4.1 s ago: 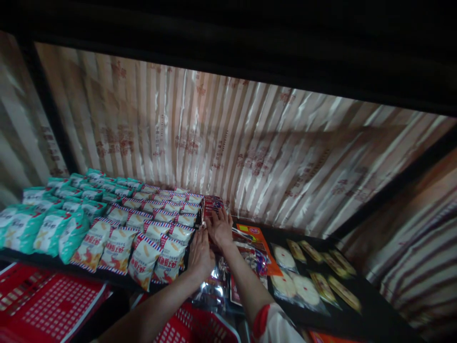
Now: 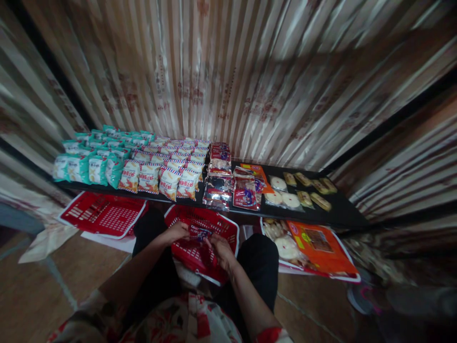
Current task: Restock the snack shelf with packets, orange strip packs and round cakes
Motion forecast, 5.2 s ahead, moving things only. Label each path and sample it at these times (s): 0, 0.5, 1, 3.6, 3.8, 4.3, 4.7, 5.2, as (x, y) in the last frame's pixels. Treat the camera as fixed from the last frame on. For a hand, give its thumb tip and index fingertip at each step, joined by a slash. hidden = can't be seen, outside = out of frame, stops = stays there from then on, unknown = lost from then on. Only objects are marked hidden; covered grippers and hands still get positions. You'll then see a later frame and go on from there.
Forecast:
red and purple foil snack packet: (200, 235) (204, 228) (209, 221) (223, 172) (222, 172) (222, 172) (221, 169) (221, 167)
left hand: (192, 235)/(191, 236) (197, 227)/(197, 227) (202, 227)/(205, 223) (216, 182)/(213, 170) (217, 183)/(214, 172) stops
right hand: (208, 236)/(211, 238) (214, 226)/(213, 232) (221, 217)/(219, 222) (233, 176)/(234, 173) (233, 177)/(235, 172) (233, 177)/(234, 173) (226, 171)/(227, 164) (216, 168)/(219, 160)

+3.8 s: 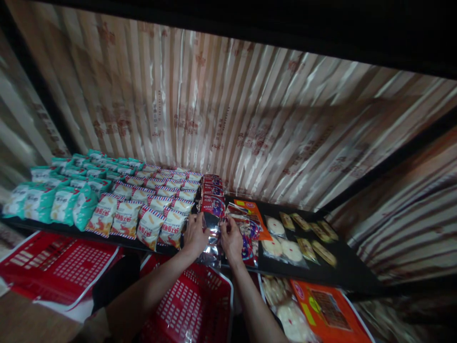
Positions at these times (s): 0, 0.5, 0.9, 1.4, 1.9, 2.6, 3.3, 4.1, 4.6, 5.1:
red and purple foil snack packet: (212, 214) (212, 214) (210, 211) (211, 208) (211, 207) (211, 208) (210, 205) (212, 197) stops
left hand: (205, 229)/(203, 214) (208, 231)/(203, 215) (207, 232)/(204, 217) (207, 232)/(204, 217) (207, 232)/(204, 218) (207, 233)/(201, 218) (213, 236)/(211, 219) (210, 206)/(206, 198) stops
right hand: (224, 223)/(226, 215) (224, 223)/(225, 216) (217, 214)/(218, 205) (205, 209)/(209, 198) (205, 209)/(209, 197) (207, 209)/(211, 198) (208, 206)/(212, 196) (211, 209)/(210, 197) (210, 210)/(205, 199) (210, 210)/(204, 200)

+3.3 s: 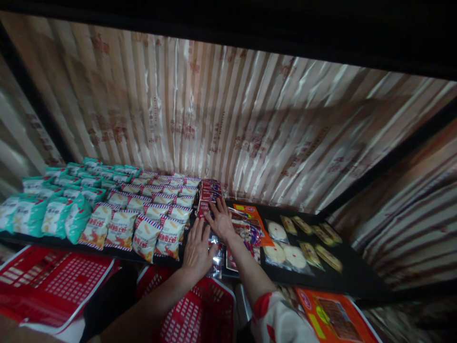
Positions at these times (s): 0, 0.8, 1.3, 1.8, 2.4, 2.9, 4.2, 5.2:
red and purple foil snack packet: (208, 212) (210, 203) (211, 202) (211, 201) (210, 201) (211, 202) (208, 222) (208, 222)
red and purple foil snack packet: (248, 252) (248, 252) (248, 252) (248, 252) (248, 252) (248, 252) (239, 249) (263, 298)
left hand: (212, 245)/(209, 226) (208, 213)/(204, 204) (208, 211)/(205, 204) (207, 211)/(205, 205) (207, 210)/(204, 202) (213, 217)/(212, 208) (244, 286)/(242, 263) (246, 307)/(261, 296)
right hand: (206, 213)/(210, 202) (209, 215)/(208, 203) (209, 216)/(203, 206) (208, 217)/(203, 206) (209, 214)/(209, 201) (216, 214)/(216, 203) (251, 255)/(252, 248) (278, 299)/(275, 278)

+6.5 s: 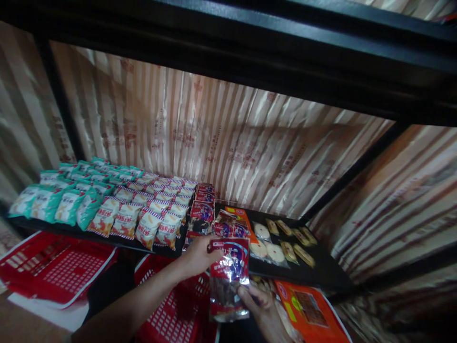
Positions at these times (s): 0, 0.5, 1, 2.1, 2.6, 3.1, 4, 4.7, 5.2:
red and purple foil snack packet: (229, 277) (219, 265) (211, 271) (214, 196) (208, 188) (206, 188) stops
left hand: (222, 252)/(226, 248) (219, 254)/(218, 258) (208, 263)/(207, 262) (212, 200)/(213, 193) (206, 189)/(207, 188) (205, 190)/(206, 189) stops
right hand: (239, 287)/(230, 291) (229, 273)/(221, 280) (220, 277)/(214, 291) (221, 198)/(224, 193) (214, 188)/(212, 189) (213, 188)/(210, 189) (207, 189)/(208, 192) (206, 188)/(206, 191) (204, 184)/(204, 185)

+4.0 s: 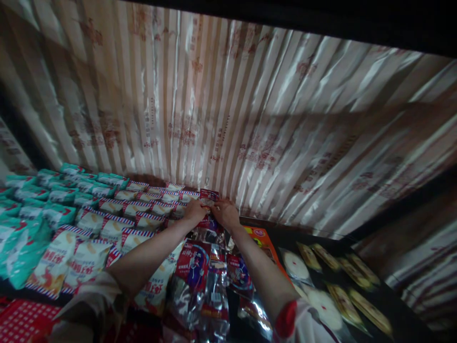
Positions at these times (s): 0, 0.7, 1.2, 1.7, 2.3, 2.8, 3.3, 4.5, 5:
red and purple foil snack packet: (239, 272) (239, 272) (239, 272) (239, 272) (239, 272) (239, 272) hidden (238, 262) (254, 267)
left hand: (206, 209)/(206, 210) (206, 208)/(206, 211) (208, 212)/(209, 212) (206, 214)/(209, 214) (204, 213)/(208, 212) (230, 240)/(234, 237) (264, 315)/(264, 294) (259, 328)/(253, 295) (266, 339)/(263, 306)
right hand: (212, 206)/(213, 209) (211, 203)/(210, 207) (208, 197)/(207, 198) unknown

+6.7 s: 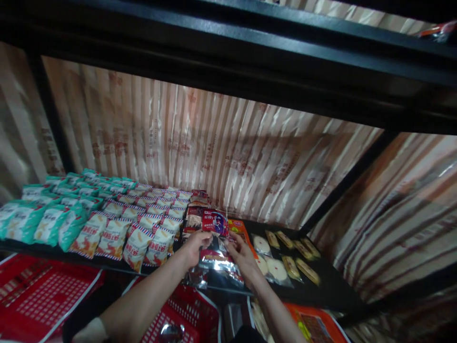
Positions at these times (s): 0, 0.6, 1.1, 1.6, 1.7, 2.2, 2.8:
red and purple foil snack packet: (216, 235) (205, 207) (199, 201) stops
left hand: (213, 235)/(212, 236) (206, 215)/(207, 210) (199, 207)/(198, 202) (199, 206)/(195, 204) (199, 206)/(194, 204) (198, 206)/(194, 204) (199, 208)/(199, 206)
right hand: (226, 240)/(226, 231) (215, 212)/(213, 210) (209, 202)/(206, 202) (209, 201)/(206, 201) (208, 201)/(205, 201) (207, 201)/(203, 202) (205, 203)/(201, 203)

